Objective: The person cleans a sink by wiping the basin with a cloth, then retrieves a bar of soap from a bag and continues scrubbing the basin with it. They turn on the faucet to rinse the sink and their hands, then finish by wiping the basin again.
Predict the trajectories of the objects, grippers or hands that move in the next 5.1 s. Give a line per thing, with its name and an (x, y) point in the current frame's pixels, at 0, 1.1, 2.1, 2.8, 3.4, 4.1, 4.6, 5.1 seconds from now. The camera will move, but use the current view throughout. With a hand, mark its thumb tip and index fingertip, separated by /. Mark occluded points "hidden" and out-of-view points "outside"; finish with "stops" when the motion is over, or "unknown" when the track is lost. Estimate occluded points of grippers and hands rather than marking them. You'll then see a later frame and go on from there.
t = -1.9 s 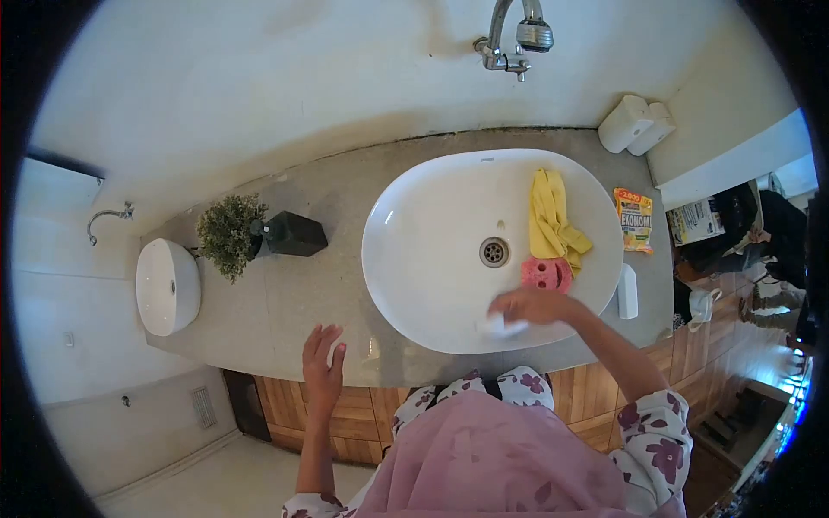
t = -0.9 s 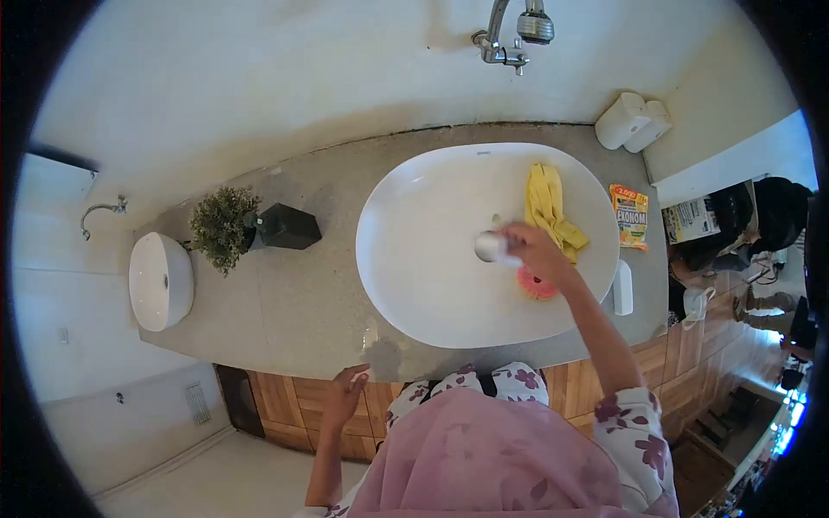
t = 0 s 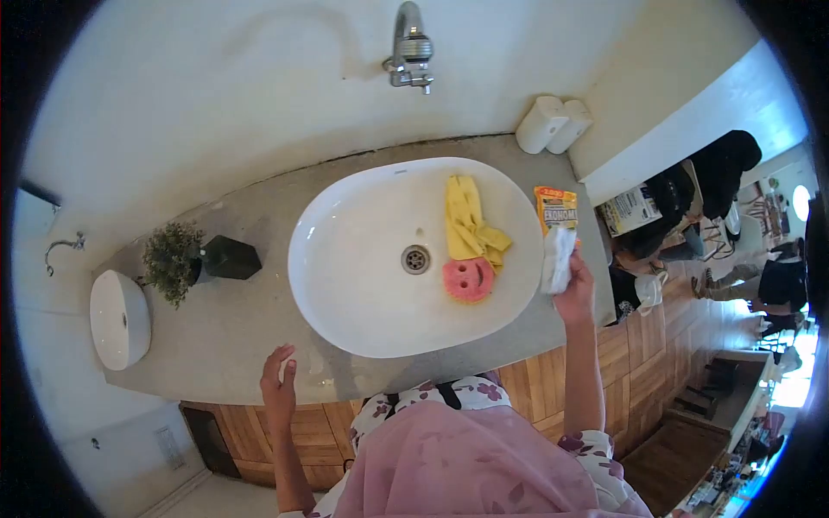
crumpled white tissue: (560, 259) (562, 175) stops
yellow cloth: (471, 227) (471, 227) (402, 191) (362, 312) (350, 223) (373, 313) (403, 251) (384, 259)
left hand: (293, 361)/(293, 350) (405, 350)/(394, 340) (294, 300)/(297, 289) (283, 313)/(288, 294) (307, 299)/(289, 288) (277, 320)/(276, 299) (299, 301)/(281, 295) (298, 301)/(282, 294)
right hand: (567, 259)/(557, 236) (517, 203)/(513, 178) (382, 186)/(381, 160) (367, 346)/(349, 336) (342, 212)/(348, 191) (355, 335)/(337, 330) (400, 234)/(387, 215) (356, 272)/(346, 252)

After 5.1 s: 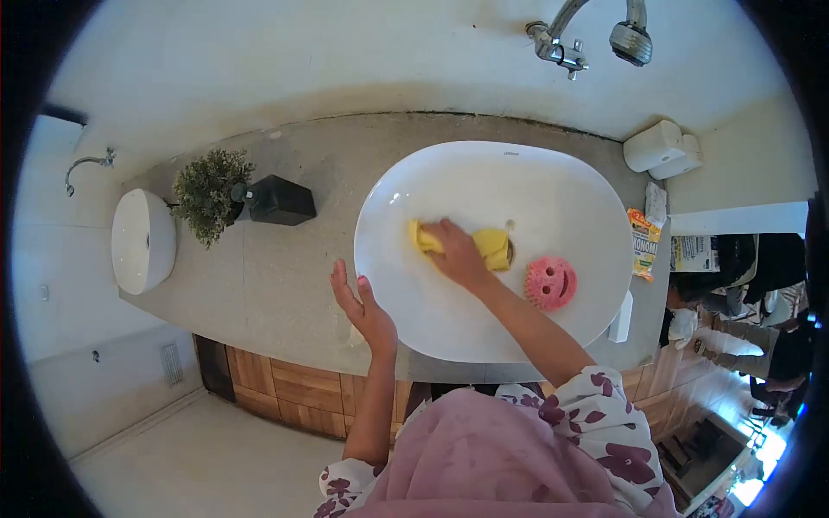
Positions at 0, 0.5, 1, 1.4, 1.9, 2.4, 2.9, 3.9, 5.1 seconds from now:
yellow cloth: (466, 245) (473, 350) (531, 307) (508, 308) (534, 328) (521, 257) (515, 272) (510, 246) (503, 290)
left hand: (362, 277)/(341, 263) (363, 279)/(340, 264) (543, 328)/(527, 277) (509, 283)/(505, 279) (499, 311)/(497, 310) (376, 262)/(353, 239) (368, 263)/(339, 243) unknown
right hand: (431, 251)/(426, 227) (477, 356)/(456, 343) (538, 309)/(556, 261) (497, 371)/(497, 349) (570, 333)/(570, 335) (505, 173)/(506, 173) (417, 242)/(419, 235) (438, 168)/(446, 167) (422, 346)/(420, 338)

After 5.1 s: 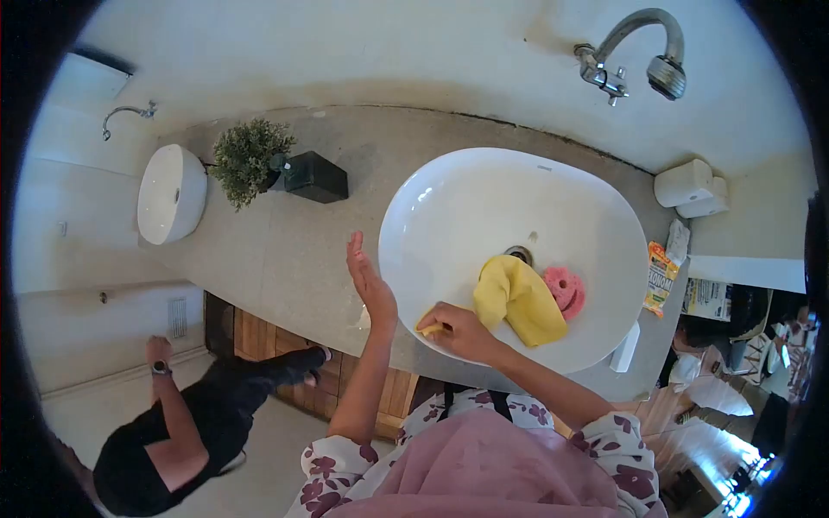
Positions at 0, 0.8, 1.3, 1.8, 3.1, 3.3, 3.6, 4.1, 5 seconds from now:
yellow cloth: (514, 298) (498, 274) (501, 272) (503, 274) (502, 269) (499, 269) (500, 270) (498, 274) (482, 259)
left hand: (359, 255)/(360, 234) (370, 247)/(374, 229) (378, 246)/(375, 230) unknown
right hand: (428, 338)/(426, 330) (396, 258)/(395, 246) (394, 213)/(395, 204) (391, 237)/(391, 229) (394, 217)/(395, 210) (392, 222)/(392, 214) (391, 226)/(393, 217) (389, 226)/(393, 219) (402, 211)/(404, 199)

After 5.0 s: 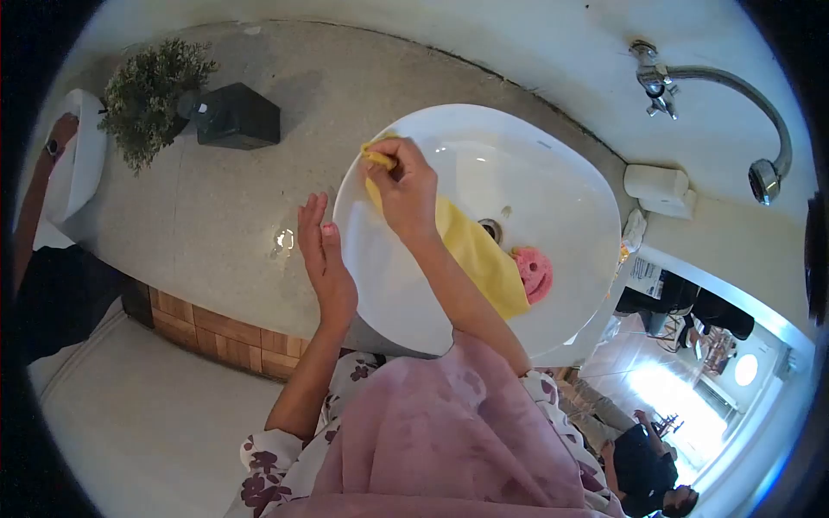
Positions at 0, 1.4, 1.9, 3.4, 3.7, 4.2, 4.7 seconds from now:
yellow cloth: (469, 249) (468, 253) (455, 248) (645, 383) (639, 383) (637, 361) (650, 313)
left hand: (329, 225)/(325, 198) (329, 224)/(325, 200) (329, 225)/(326, 197) (645, 454)/(650, 413) (544, 271)/(535, 239) (461, 274)/(466, 223) (492, 311)/(488, 294)
right hand: (364, 174)/(369, 159) (386, 156)/(394, 147) (392, 138)/(402, 136) (654, 419)/(664, 381) (655, 402)/(658, 385) (659, 378)/(656, 363) (672, 319)/(671, 306)

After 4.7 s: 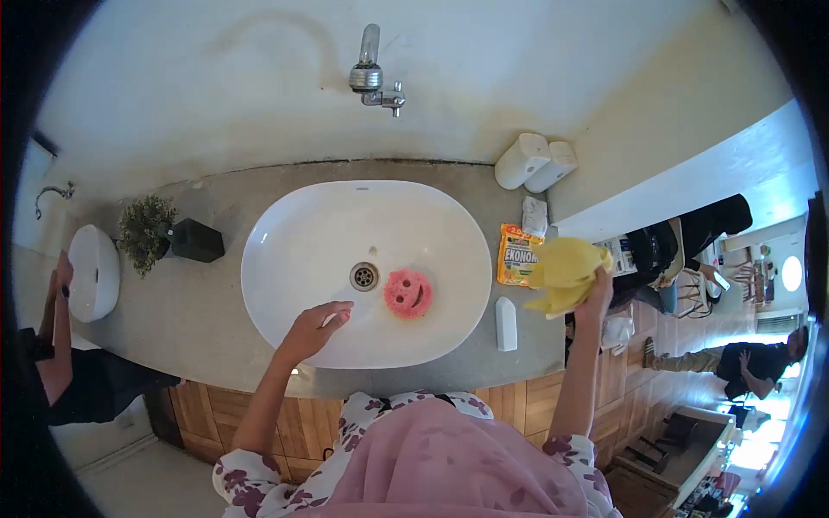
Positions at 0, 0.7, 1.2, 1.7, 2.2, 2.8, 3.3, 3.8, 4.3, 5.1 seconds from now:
yellow cloth: (566, 272) (487, 253) stops
left hand: (346, 315)/(350, 307) (328, 244)/(334, 238) (373, 299)/(381, 297) (371, 294)/(381, 294) (363, 287)/(372, 285) (356, 279)/(367, 272) (347, 279)/(357, 272) (306, 252)/(315, 246) (329, 286)/(336, 273) (374, 248)/(369, 255)
right hand: (600, 264)/(597, 254) (408, 92)/(407, 99) (390, 93)/(388, 90) (393, 159)/(386, 162) (315, 191)/(307, 199) (316, 199)/(306, 203) (310, 227)/(303, 226) (366, 223)/(357, 224) (371, 238)/(365, 242) (396, 114)/(403, 90)

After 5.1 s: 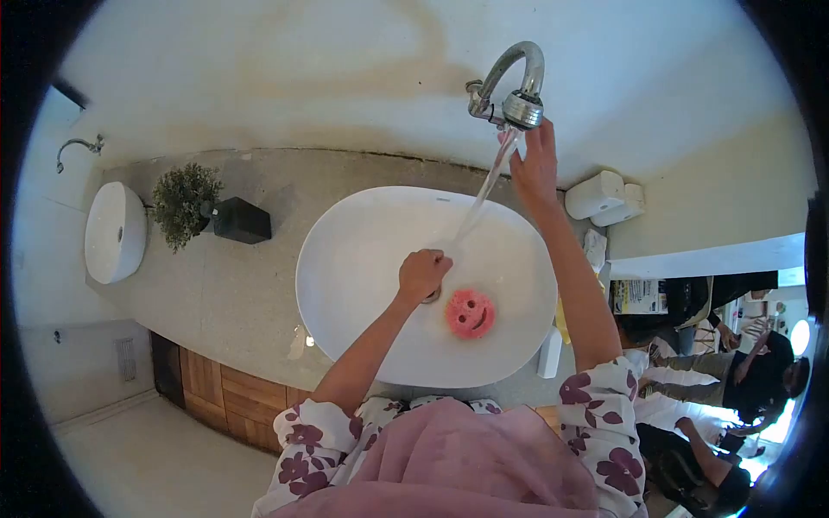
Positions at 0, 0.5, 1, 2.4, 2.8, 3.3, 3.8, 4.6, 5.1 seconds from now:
left hand: (442, 261)/(435, 267) (406, 286)/(413, 275) (399, 253)/(397, 218) (399, 291)/(390, 253) (399, 285)/(394, 248) unknown
right hand: (506, 136)/(519, 111) (494, 108)/(498, 102) (511, 148)/(543, 122) (511, 114)/(507, 122) (510, 117)/(501, 116) (514, 127)/(505, 130) (486, 164)/(474, 170) (515, 117)/(506, 110) (493, 168)/(481, 174)

